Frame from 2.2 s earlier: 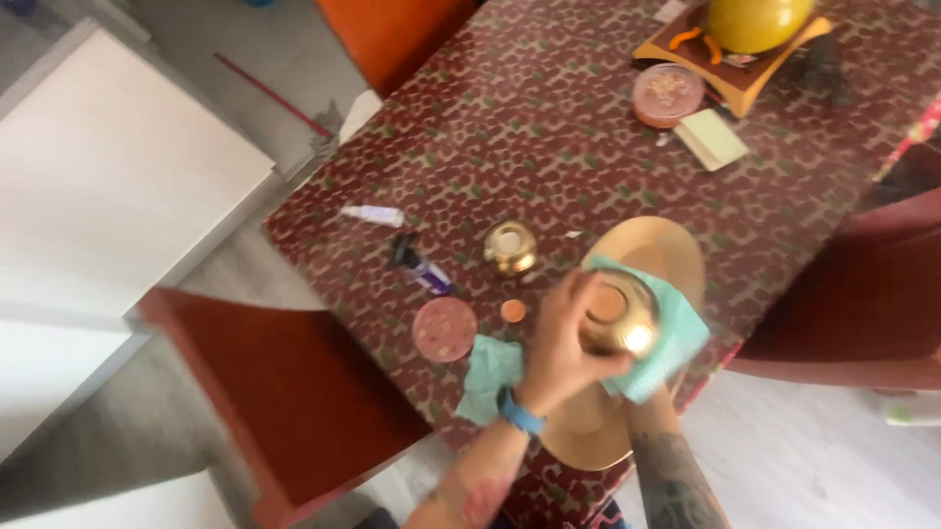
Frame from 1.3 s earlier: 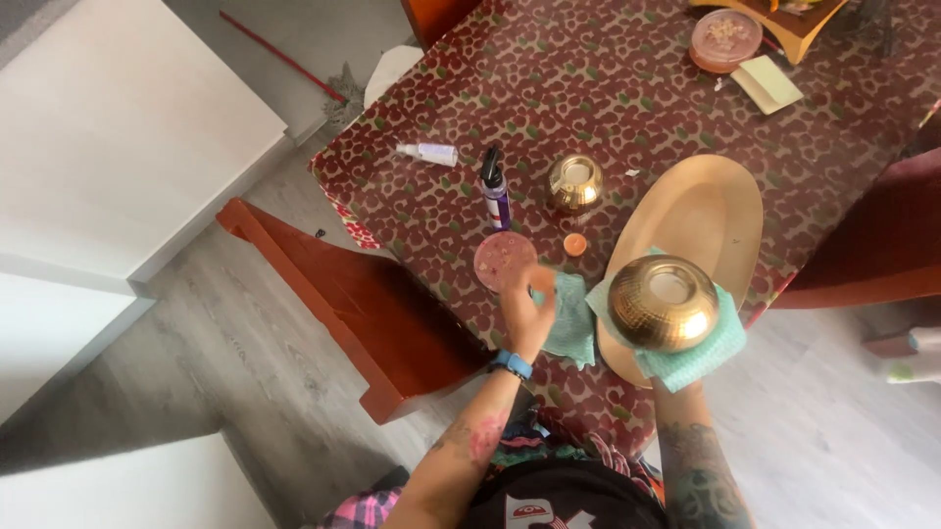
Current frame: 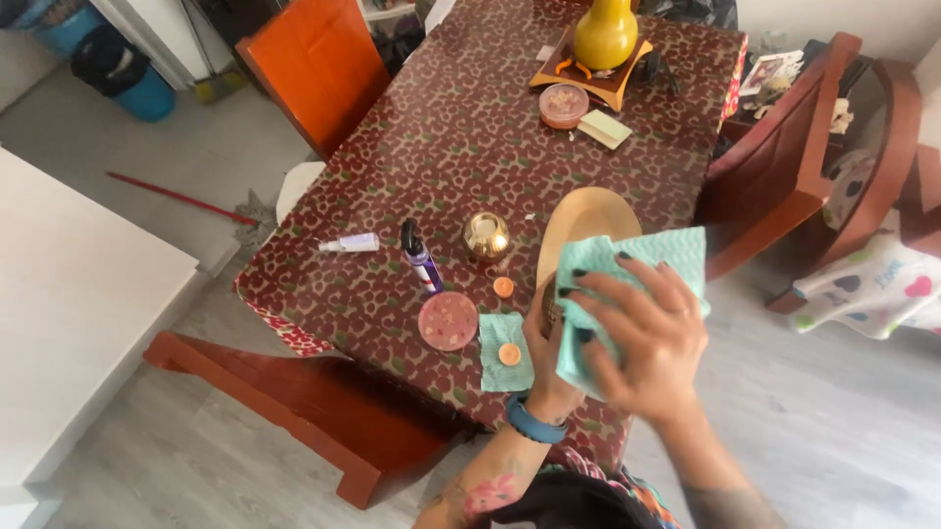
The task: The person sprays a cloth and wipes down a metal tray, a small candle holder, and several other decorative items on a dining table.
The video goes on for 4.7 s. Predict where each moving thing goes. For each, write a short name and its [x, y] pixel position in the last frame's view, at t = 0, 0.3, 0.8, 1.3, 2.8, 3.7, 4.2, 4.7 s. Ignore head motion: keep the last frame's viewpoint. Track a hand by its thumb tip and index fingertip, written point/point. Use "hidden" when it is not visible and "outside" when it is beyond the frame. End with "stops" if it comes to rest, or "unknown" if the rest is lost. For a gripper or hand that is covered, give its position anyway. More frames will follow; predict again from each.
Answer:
large gold candle holder: [551, 306] [554, 315] [561, 313] [595, 352] [610, 324] [612, 353] [598, 360] [587, 350]
large mint green cloth: [629, 294] [606, 301] [630, 317] [660, 351] [673, 333] [690, 364] [652, 388] [647, 384]
left hand: [573, 304]/[576, 276] [558, 317]/[563, 278] [568, 310]/[581, 281] [547, 316]/[596, 295] [553, 301]/[589, 289] [549, 332]/[594, 317] [595, 385]/[596, 304] [563, 355]/[593, 321]
right hand: [596, 331]/[586, 293] [608, 324]/[595, 288] [604, 351]/[596, 310] [683, 370]/[648, 314] [662, 367]/[675, 296] [703, 358]/[682, 309] [654, 420]/[656, 358] [639, 417]/[641, 351]

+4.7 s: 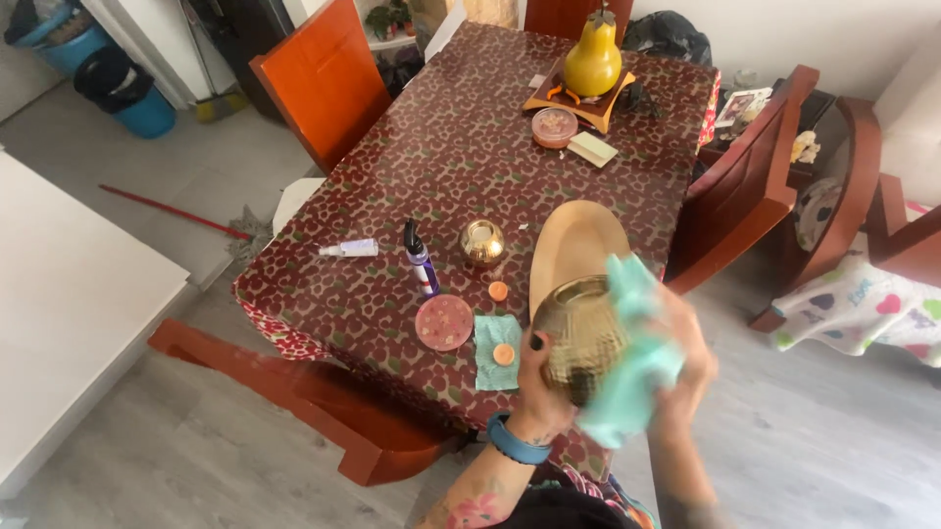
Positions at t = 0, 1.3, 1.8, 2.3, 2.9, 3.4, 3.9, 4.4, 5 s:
large gold candle holder: [579, 338] [582, 340] [617, 356] [581, 352] [579, 346] [576, 341] [606, 324] [584, 320] [565, 346]
large mint green cloth: [635, 356] [639, 345] [686, 336] [624, 326] [623, 355] [617, 353] [667, 321] [653, 319] [613, 308]
left hand: [557, 341]/[585, 313] [528, 317]/[586, 313] [609, 405]/[605, 301] [632, 400]/[569, 294] [628, 395]/[572, 297] [618, 394]/[566, 293] [600, 354]/[574, 281] [585, 359]/[561, 279] [611, 367]/[574, 308]
right hand: [628, 384]/[630, 327] [657, 373]/[636, 302] [698, 321]/[620, 283] [640, 360]/[640, 311] [632, 363]/[636, 309] [632, 351]/[629, 305] [655, 368]/[671, 306] [660, 344]/[651, 283] [608, 349]/[588, 332]

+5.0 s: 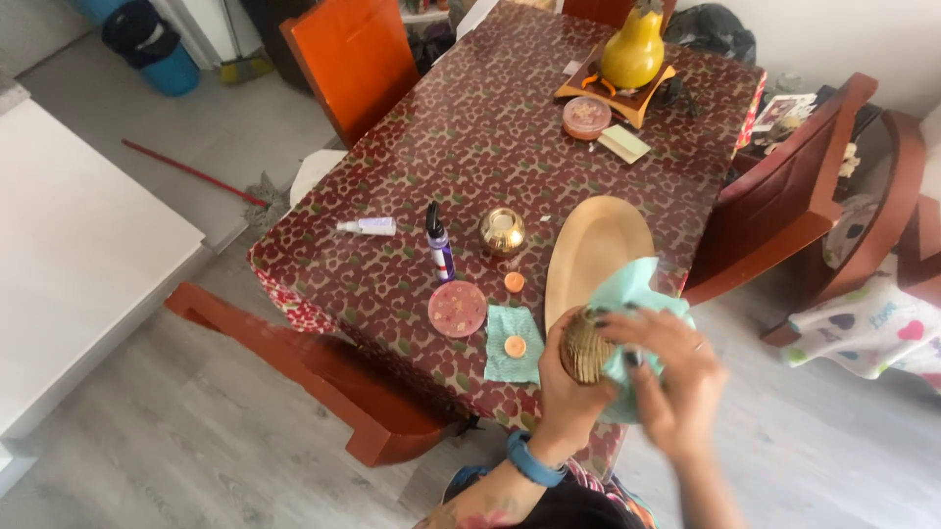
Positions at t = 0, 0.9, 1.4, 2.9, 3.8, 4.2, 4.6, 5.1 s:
large gold candle holder: [585, 347] [626, 327] [564, 156] [545, 152] stops
large mint green cloth: [638, 312] [668, 313] [631, 282] [597, 241] [588, 254] [607, 241] [594, 249] [594, 239]
pale orange tealight: [515, 347] [515, 347] hidden [521, 315] [555, 183] [513, 192] stops
orange tealight: [513, 281] [513, 281] [513, 281] [513, 281] hidden hidden [550, 241] [577, 173]
left hand: [631, 372]/[595, 308] [642, 375]/[574, 274] [588, 165]/[531, 144] [519, 344]/[498, 330] [538, 218]/[530, 204] [504, 231]/[481, 211] [557, 255]/[537, 237] [572, 197]/[570, 175]
right hand: [630, 353]/[610, 334] [665, 313]/[634, 297] [659, 260]/[628, 255] [618, 209]/[580, 219] [601, 232]/[582, 236] [622, 222]/[599, 227] [608, 232]/[585, 234] [600, 224]/[590, 224]

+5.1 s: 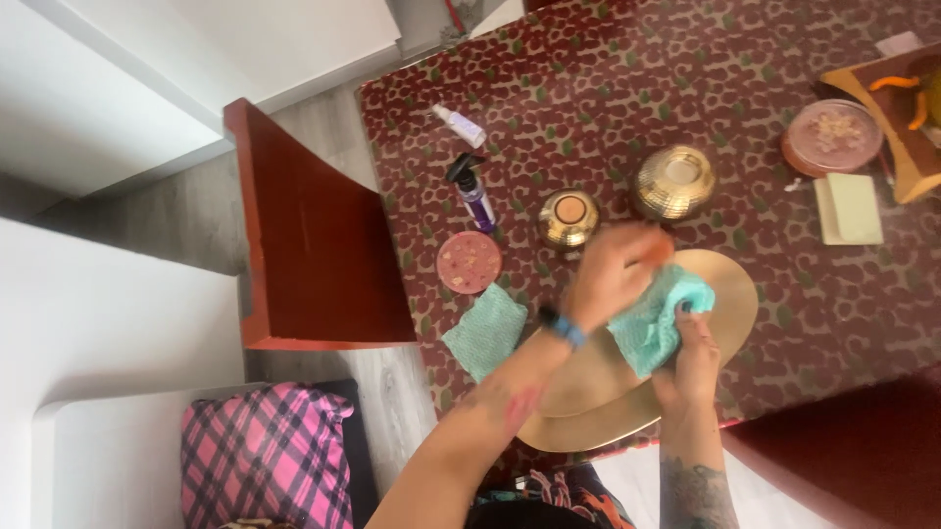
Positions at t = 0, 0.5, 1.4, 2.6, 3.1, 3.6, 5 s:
large mint green cloth: [659, 319] [695, 353] [627, 262] [667, 312] [527, 360] [525, 385] [565, 363]
orange tealight: [657, 248] [690, 159] [705, 166] stops
clear coaster with gold flakes: [835, 135] [835, 135] [835, 135] [597, 252] hidden hidden [476, 326]
left hand: [651, 264]/[665, 238] [687, 170]/[689, 153] [650, 341]/[643, 341] [567, 252]/[627, 231] [545, 324]/[603, 306] [453, 348]/[515, 334] [427, 375]/[470, 311]
right hand: [679, 310]/[673, 299] [730, 350]/[702, 329] [664, 260]/[670, 246] [630, 343]/[623, 314] [587, 409]/[633, 338] [524, 414]/[545, 389] [653, 395]/[640, 381]

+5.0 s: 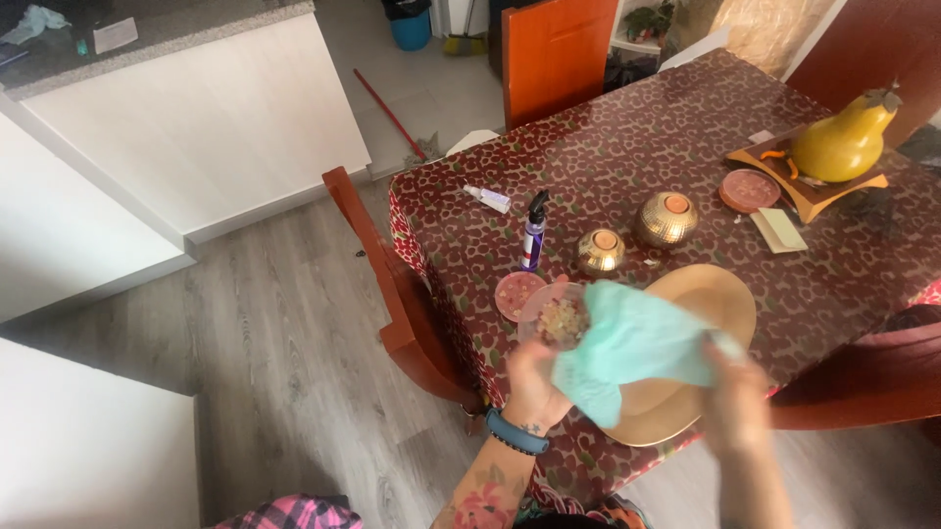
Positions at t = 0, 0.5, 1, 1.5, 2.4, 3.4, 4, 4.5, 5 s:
large mint green cloth: [629, 347] [615, 339] [619, 337] [698, 358] [637, 357] [694, 362] [742, 359] [746, 339] [653, 314]
clear coaster with gold flakes: [556, 320] [560, 333] [564, 346] [630, 354] hidden [535, 278] [510, 303] stops
pink round coaster: [750, 188] [750, 188] [750, 188] [750, 188] [750, 188] [750, 188] [750, 186] [780, 160] hidden
left hand: [551, 340]/[572, 287] [548, 337]/[590, 303] [556, 349]/[579, 308] [652, 388]/[597, 310] [568, 346]/[620, 332] [561, 297]/[507, 264] [737, 213]/[746, 198] [761, 196]/[761, 183] [670, 283]/[667, 254]
right hand: [713, 344]/[694, 345] [572, 409]/[572, 393] [602, 407]/[604, 368] [774, 364]/[722, 315] [594, 439]/[612, 377] [730, 333]/[693, 318] [785, 358]/[742, 333] [796, 338]/[738, 323] [675, 328]/[653, 290]

